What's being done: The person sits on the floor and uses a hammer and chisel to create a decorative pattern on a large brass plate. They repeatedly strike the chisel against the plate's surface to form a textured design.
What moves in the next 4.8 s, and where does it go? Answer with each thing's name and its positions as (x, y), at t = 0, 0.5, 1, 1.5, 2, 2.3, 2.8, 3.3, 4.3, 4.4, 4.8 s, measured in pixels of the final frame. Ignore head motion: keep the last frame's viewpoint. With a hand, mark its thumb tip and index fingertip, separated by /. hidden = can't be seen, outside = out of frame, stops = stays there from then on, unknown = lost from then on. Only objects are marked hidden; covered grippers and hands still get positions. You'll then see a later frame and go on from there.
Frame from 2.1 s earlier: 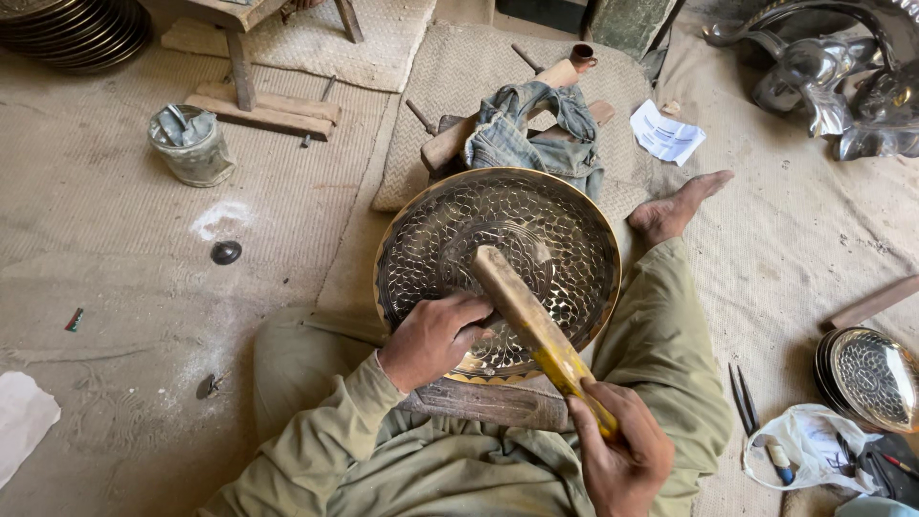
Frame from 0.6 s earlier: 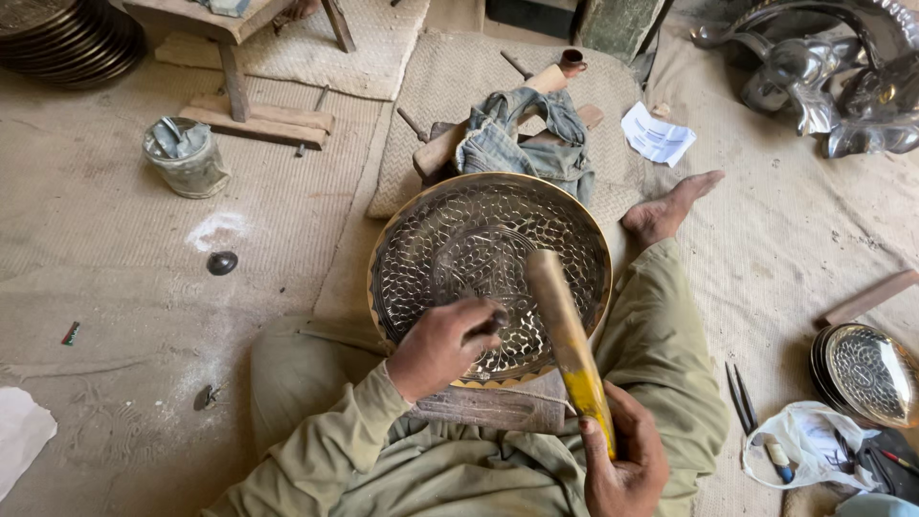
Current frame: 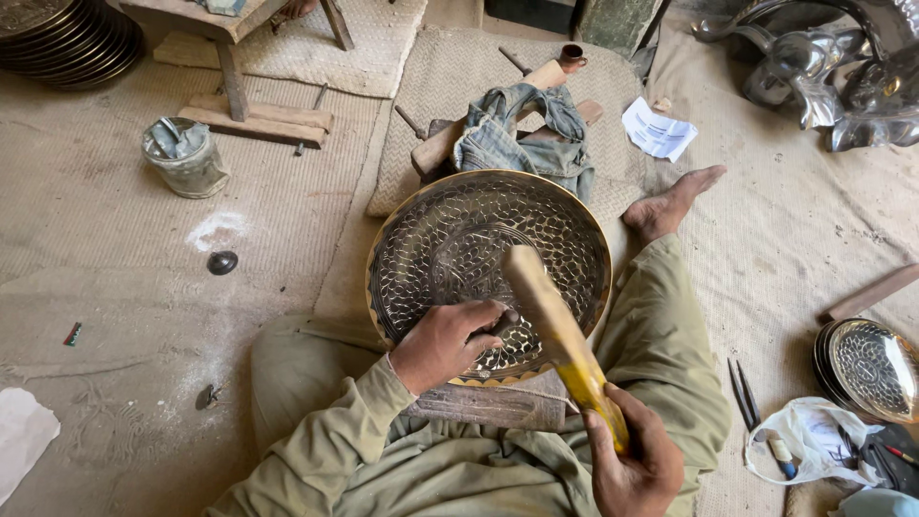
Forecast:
right hand: (584, 410)/(607, 385) (589, 404)/(611, 382) (579, 406)/(600, 381) (579, 404)/(602, 382) (588, 415)/(609, 390) (591, 405)/(612, 379) (590, 395)/(606, 373) (585, 397)/(603, 376) (581, 395)/(598, 378) (582, 397)/(599, 379) (590, 391)/(609, 373)

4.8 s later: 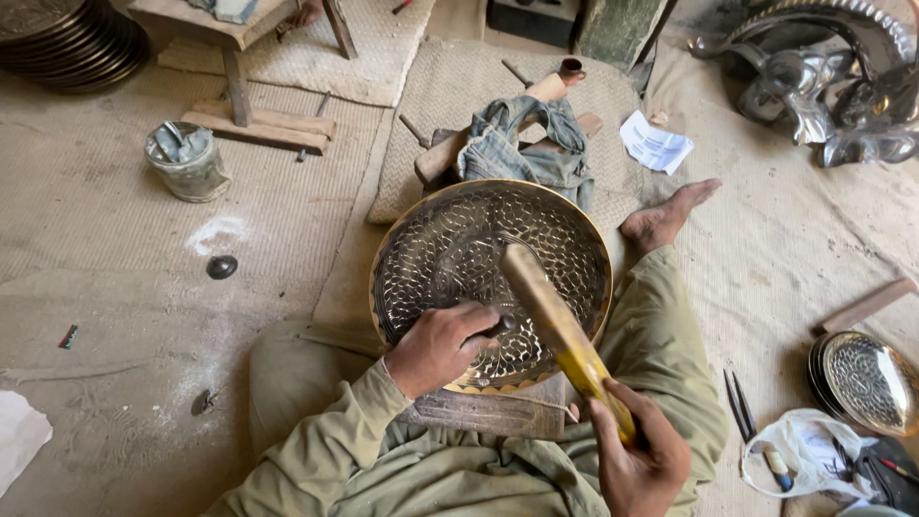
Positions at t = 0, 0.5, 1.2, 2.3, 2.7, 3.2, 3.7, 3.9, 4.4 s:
wooden mallet stick with yellow band: (567, 340) (568, 342) (578, 353) (541, 344) (545, 344) (553, 342) (552, 346) stops
small steel chisel: (501, 326) (501, 326) (470, 305) (487, 328) stops
left hand: (497, 340)/(498, 321) (499, 343)/(503, 318) (484, 328)/(479, 300) (494, 341)/(495, 318) (493, 340)/(493, 320) (493, 341)/(495, 314) (493, 341)/(489, 324) (495, 341)/(494, 318) (496, 342)/(496, 316)
right hand: (592, 399)/(612, 381) (592, 405)/(608, 388) (602, 418)/(622, 395) (574, 408)/(593, 386) (571, 409)/(590, 388) (581, 404)/(597, 385) (579, 413)/(598, 395) (580, 416)/(602, 399) (581, 416)/(604, 400)

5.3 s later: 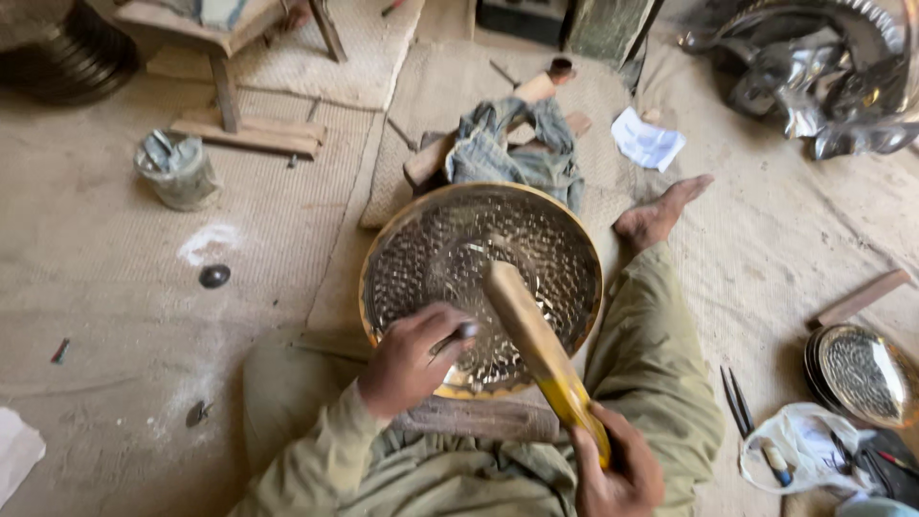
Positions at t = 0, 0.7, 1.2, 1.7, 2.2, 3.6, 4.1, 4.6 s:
wooden mallet stick with yellow band: (546, 360) (548, 351) (523, 335) (514, 335) (510, 334) (533, 316) (532, 312) (510, 335)
small steel chisel: (454, 337) (442, 340) (444, 341) (438, 337) stops
left hand: (467, 344)/(468, 328) (464, 361)/(453, 331) (461, 362)/(451, 332) (459, 359)/(442, 330) (460, 359)/(447, 329) (458, 359)/(442, 335) stops
right hand: (571, 423)/(596, 401) (558, 401)/(565, 357) (574, 375)/(560, 317) (573, 363)/(548, 313) (574, 363)/(543, 313) (579, 363)/(555, 310) (575, 364)/(559, 308) (581, 360)/(555, 314)

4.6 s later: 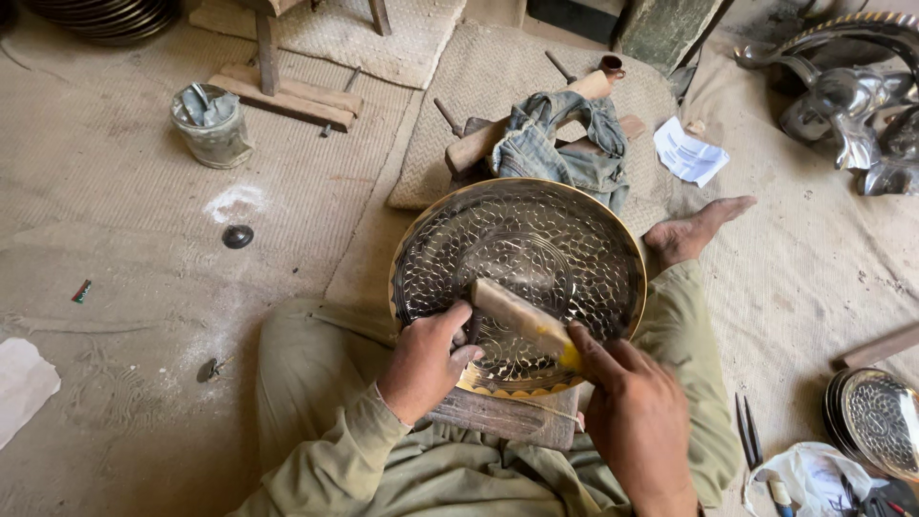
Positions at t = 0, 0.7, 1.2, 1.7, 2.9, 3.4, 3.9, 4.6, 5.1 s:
wooden mallet stick with yellow band: (543, 333) (544, 335) (559, 337) (650, 440) (573, 343) (586, 347) (586, 349) (580, 345) (613, 365)
small steel chisel: (462, 329) (463, 330) (471, 326) (507, 322) (517, 323) (530, 320) (527, 322) (529, 325) (537, 327)
left hand: (481, 352)/(466, 327) (482, 352)/(473, 319) (484, 351)/(479, 319) (521, 337)/(520, 314) (526, 337)/(528, 316) (526, 343)/(530, 317) (524, 341)/(539, 307) (527, 340)/(535, 319) (528, 335)/(542, 320)
right hand: (613, 365)/(593, 316) (605, 377)/(582, 323) (605, 391)/(594, 334) (557, 415)/(571, 397) (614, 402)/(621, 370) (614, 398)/(622, 362) (613, 397)/(621, 379) (612, 403)/(620, 388) (609, 402)/(618, 395)

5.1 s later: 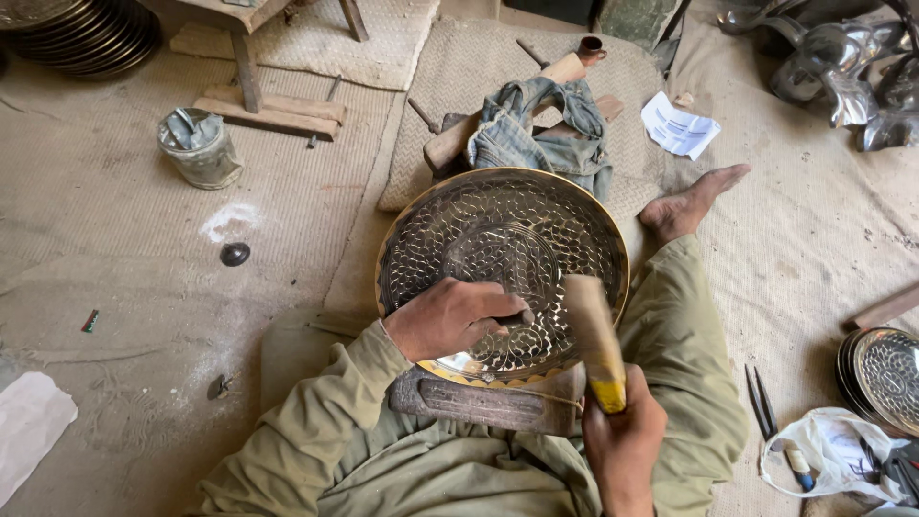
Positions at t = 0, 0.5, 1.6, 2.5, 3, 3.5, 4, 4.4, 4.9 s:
large engraved brass plate: (503, 276) (503, 276) (503, 276) (425, 240) (340, 205) (327, 201) (388, 230) (487, 272) (495, 272)
wooden mallet stick with yellow band: (599, 349) (567, 341) (742, 380) hidden hidden hidden hidden hidden hidden
small steel chisel: (517, 317) (508, 313) (393, 324) (252, 253) (180, 268) (166, 275) (219, 279) (335, 291) (351, 305)
torn blue denim rag: (538, 132) (538, 132) (538, 132) (550, 162) (572, 229) (546, 216) (558, 200) (533, 137) (533, 137)
left hand: (508, 326)/(521, 310) (503, 326)/(517, 308) (401, 316)/(404, 306) (293, 245)/(273, 248) (217, 248)/(206, 262) (205, 257)/(199, 272) (255, 266)/(252, 274) (364, 285)/(358, 295) (377, 291)/(371, 299)
right hand: (597, 387)/(605, 379) (595, 397)/(606, 392) (718, 412)/(753, 417) (591, 264)/(596, 249) (706, 283)/(708, 268) (523, 375)/(540, 328) (461, 407)/(459, 365) (444, 508)/(438, 446) (572, 347)/(612, 317)

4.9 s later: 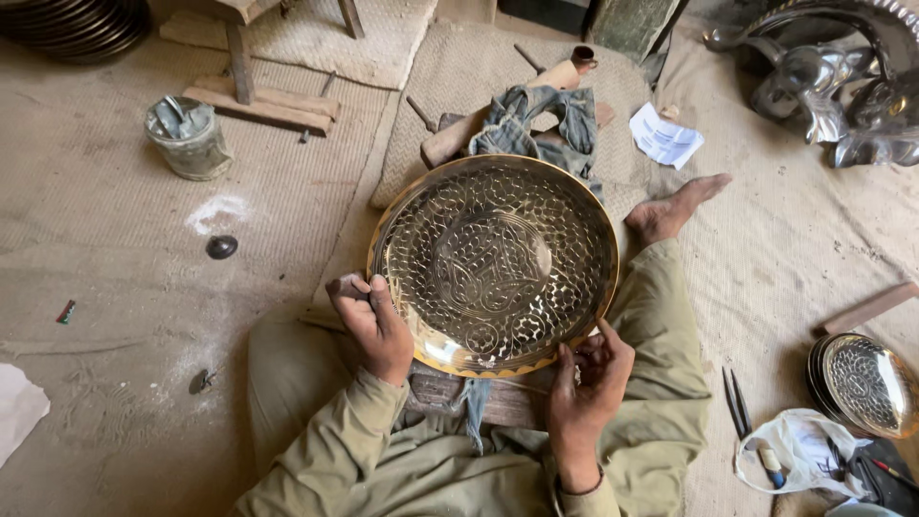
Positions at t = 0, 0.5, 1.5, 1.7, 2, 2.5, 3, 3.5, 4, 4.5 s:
wooden mallet stick with yellow band: hidden hidden hidden (716, 426) (823, 424) (549, 298) (537, 308) (546, 286) (545, 289) (530, 320)
small steel chisel: (349, 292) (357, 311) (414, 320) (439, 320) (451, 328) (449, 330) (456, 322) stops
left hand: (375, 279)/(369, 287) (384, 311)/(371, 305) (432, 333)/(425, 316) (460, 340)/(451, 320) (465, 351)/(457, 323) (467, 350)/(460, 310) (470, 348)/(456, 324) (470, 349)/(457, 316) (469, 348)/(459, 318) (471, 348)/(458, 324)
right hand: (563, 342)/(603, 314) (623, 384)/(669, 360) (630, 242)/(637, 231) (632, 244)/(641, 234) (676, 315)/(685, 307) (592, 361)/(587, 302) (587, 335)/(563, 295) (603, 348)/(573, 298) (601, 352)/(578, 293) (601, 359)/(570, 300)

